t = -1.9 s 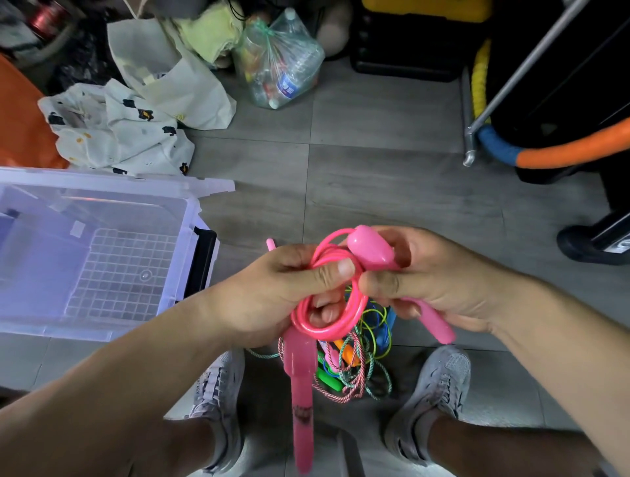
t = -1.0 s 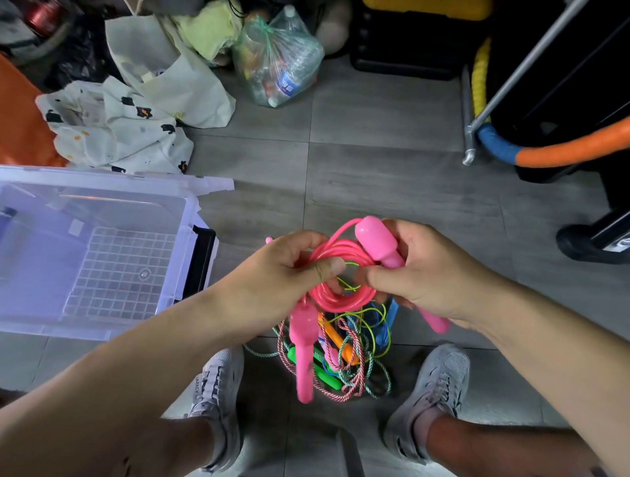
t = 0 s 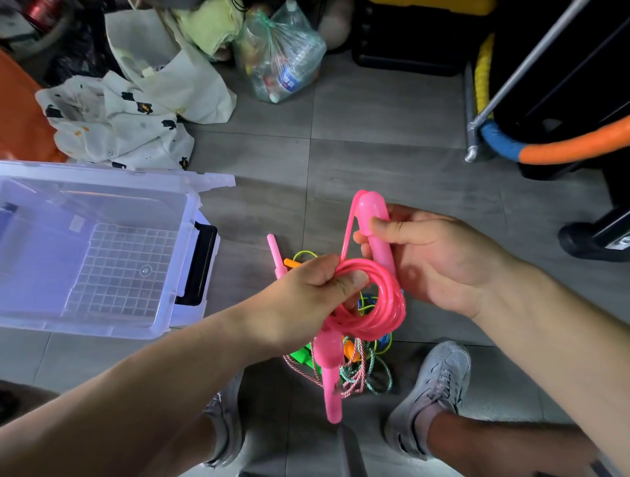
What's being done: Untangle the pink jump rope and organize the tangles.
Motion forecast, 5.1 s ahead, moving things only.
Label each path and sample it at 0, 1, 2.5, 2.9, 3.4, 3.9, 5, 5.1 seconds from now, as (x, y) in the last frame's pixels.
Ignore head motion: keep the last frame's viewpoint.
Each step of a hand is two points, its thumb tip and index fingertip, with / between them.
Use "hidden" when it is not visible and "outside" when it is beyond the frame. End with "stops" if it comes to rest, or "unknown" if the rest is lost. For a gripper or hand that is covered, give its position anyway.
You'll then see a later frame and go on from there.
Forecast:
bright pink jump rope: (370, 297) (367, 299) (362, 302) (356, 283) (344, 261) (346, 267) (325, 225) (323, 223)
left hand: (361, 275)/(363, 295) (361, 284)/(350, 289) (353, 290)/(355, 288) (348, 267)/(347, 274) (342, 256)/(341, 255) (345, 244)/(349, 265) (335, 229)/(337, 236) (330, 225)/(331, 227)
right hand: (366, 226)/(358, 224) (371, 217)/(364, 225) (363, 235)/(359, 225) (337, 270)/(371, 182) (335, 296)/(326, 230) (356, 291)/(336, 246) (340, 247)/(323, 256) (341, 247)/(326, 254)

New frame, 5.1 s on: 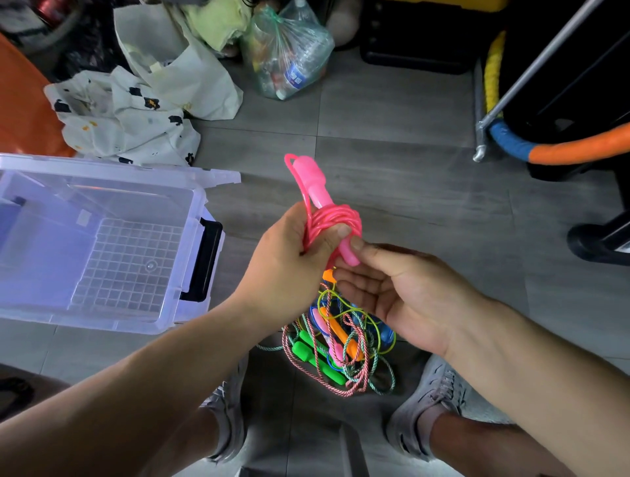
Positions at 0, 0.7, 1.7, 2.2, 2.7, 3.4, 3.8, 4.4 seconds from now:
bright pink jump rope: (331, 221) (313, 217) (329, 246) (339, 257) (333, 257) (326, 253) (315, 245) (338, 231)
left hand: (338, 223)/(338, 225) (306, 194)/(281, 200) (325, 210)/(310, 248) (344, 226)/(340, 250) (341, 221)/(331, 250) (338, 228)/(306, 209) (310, 235)/(315, 234) (334, 232)/(341, 219)
right hand: (349, 245)/(334, 252) (343, 277)/(318, 271) (345, 267)/(335, 278) (354, 251)/(343, 240) (358, 261)/(343, 251) (345, 262)/(352, 230) (351, 254)/(360, 242) (351, 249)/(343, 235)

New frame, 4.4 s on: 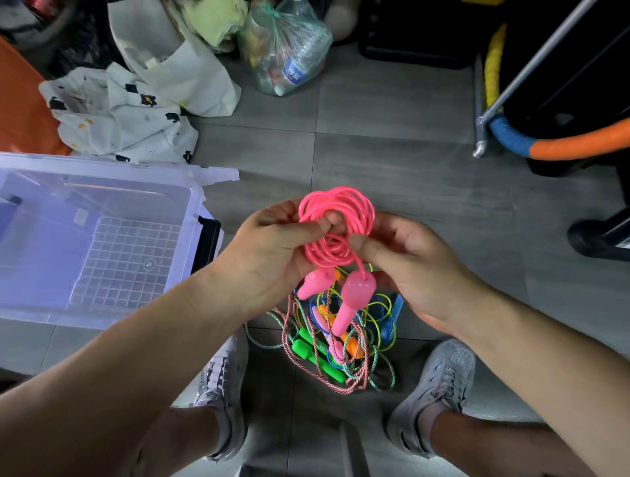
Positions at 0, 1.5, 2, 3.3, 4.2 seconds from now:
bright pink jump rope: (337, 228) (308, 206) (315, 218) (307, 213) (319, 209)
left hand: (332, 229)/(340, 215) (311, 206)/(318, 207) (316, 215)/(325, 215) (305, 209)/(312, 208) (321, 211)/(321, 210)
right hand: (350, 246)/(341, 232) (322, 289)/(343, 267) (362, 237)/(326, 220) (335, 267)/(322, 283) (363, 226)/(371, 247)

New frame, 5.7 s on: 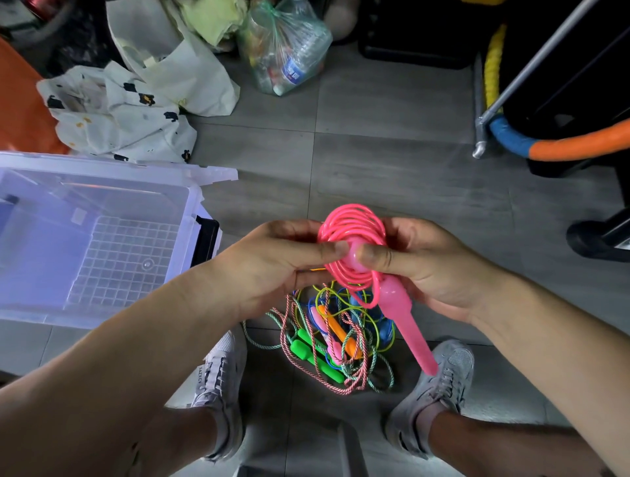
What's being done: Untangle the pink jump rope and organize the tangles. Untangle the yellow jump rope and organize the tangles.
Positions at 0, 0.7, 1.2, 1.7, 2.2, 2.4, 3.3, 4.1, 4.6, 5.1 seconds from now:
bright pink jump rope: (354, 248) (360, 255) (353, 236) (349, 244) (320, 226) (316, 226) (349, 223) (335, 190) (339, 197) (343, 201)
left hand: (341, 252)/(347, 243) (352, 265)/(355, 248) (339, 232)/(343, 227) (358, 245)/(343, 235) (309, 188)/(316, 203) (312, 189)/(310, 200) (355, 198)/(345, 204) (325, 169)/(331, 196) (326, 179)/(327, 201) (323, 209)/(316, 223)
right hand: (359, 256)/(342, 244) (351, 250)/(350, 241) (335, 271)/(326, 229) (334, 284)/(323, 238) (321, 313)/(327, 287) (316, 309)/(315, 275) (358, 215)/(336, 225) (341, 177)/(331, 190) (335, 191)/(348, 199) (353, 216)/(363, 218)

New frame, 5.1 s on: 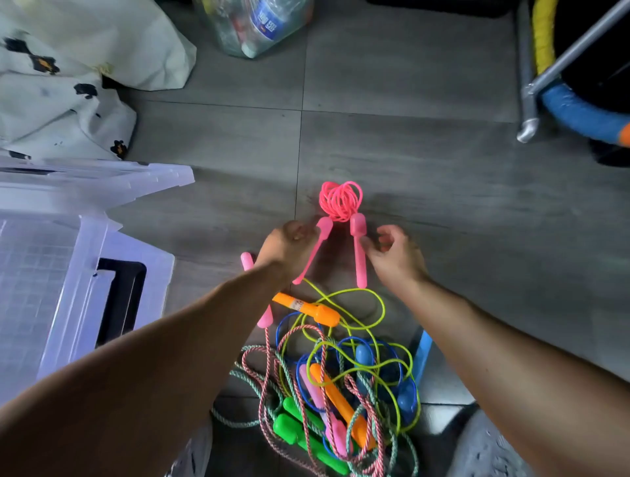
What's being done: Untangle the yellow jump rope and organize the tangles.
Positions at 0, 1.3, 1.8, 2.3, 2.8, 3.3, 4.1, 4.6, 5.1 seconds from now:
yellow jump rope with orange handles: (348, 338) (327, 319) (345, 333) (405, 449) (413, 314) (320, 281) (316, 297) (291, 398) (301, 391)
left hand: (316, 229)/(305, 248) (290, 318)/(271, 305) (335, 349)/(333, 326) unknown
right hand: (360, 236)/(373, 236) (315, 329)/(330, 310) (341, 340)/(364, 361) unknown

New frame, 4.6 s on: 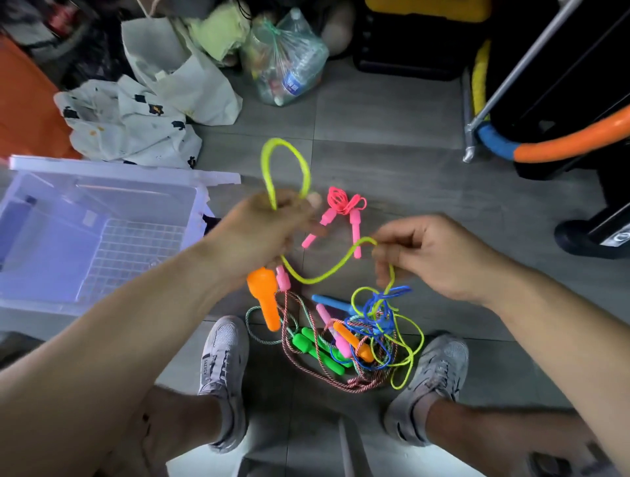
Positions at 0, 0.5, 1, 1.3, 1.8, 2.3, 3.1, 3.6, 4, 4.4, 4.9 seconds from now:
yellow jump rope with orange handles: (310, 266) (317, 254) (316, 212) (317, 222) (346, 238) (343, 235) (362, 219) (364, 220) (358, 227) (341, 181) (345, 184)
blue jump rope: (372, 313) (372, 313) (371, 306) (376, 295) (374, 282) (362, 271) (371, 268) (368, 267) (358, 271) (367, 250) (365, 249)
left hand: (317, 195)/(314, 219) (353, 216)/(338, 230) (318, 187)/(334, 203) (322, 213)/(322, 227) (357, 258)/(364, 255) (364, 252)/(362, 256) (372, 251)/(378, 247) (373, 252)/(378, 248) (369, 253)/(357, 266) (367, 176)/(361, 193) (372, 179)/(369, 193)
right hand: (372, 253)/(362, 255) (363, 251)/(376, 256) (363, 278)/(370, 281) (385, 243)/(378, 250) (391, 215)/(367, 224) (384, 211)/(367, 230) (376, 202)/(387, 221) (371, 195)/(375, 221) (401, 166)/(392, 189) (376, 205)/(369, 223) (383, 233)/(376, 223)

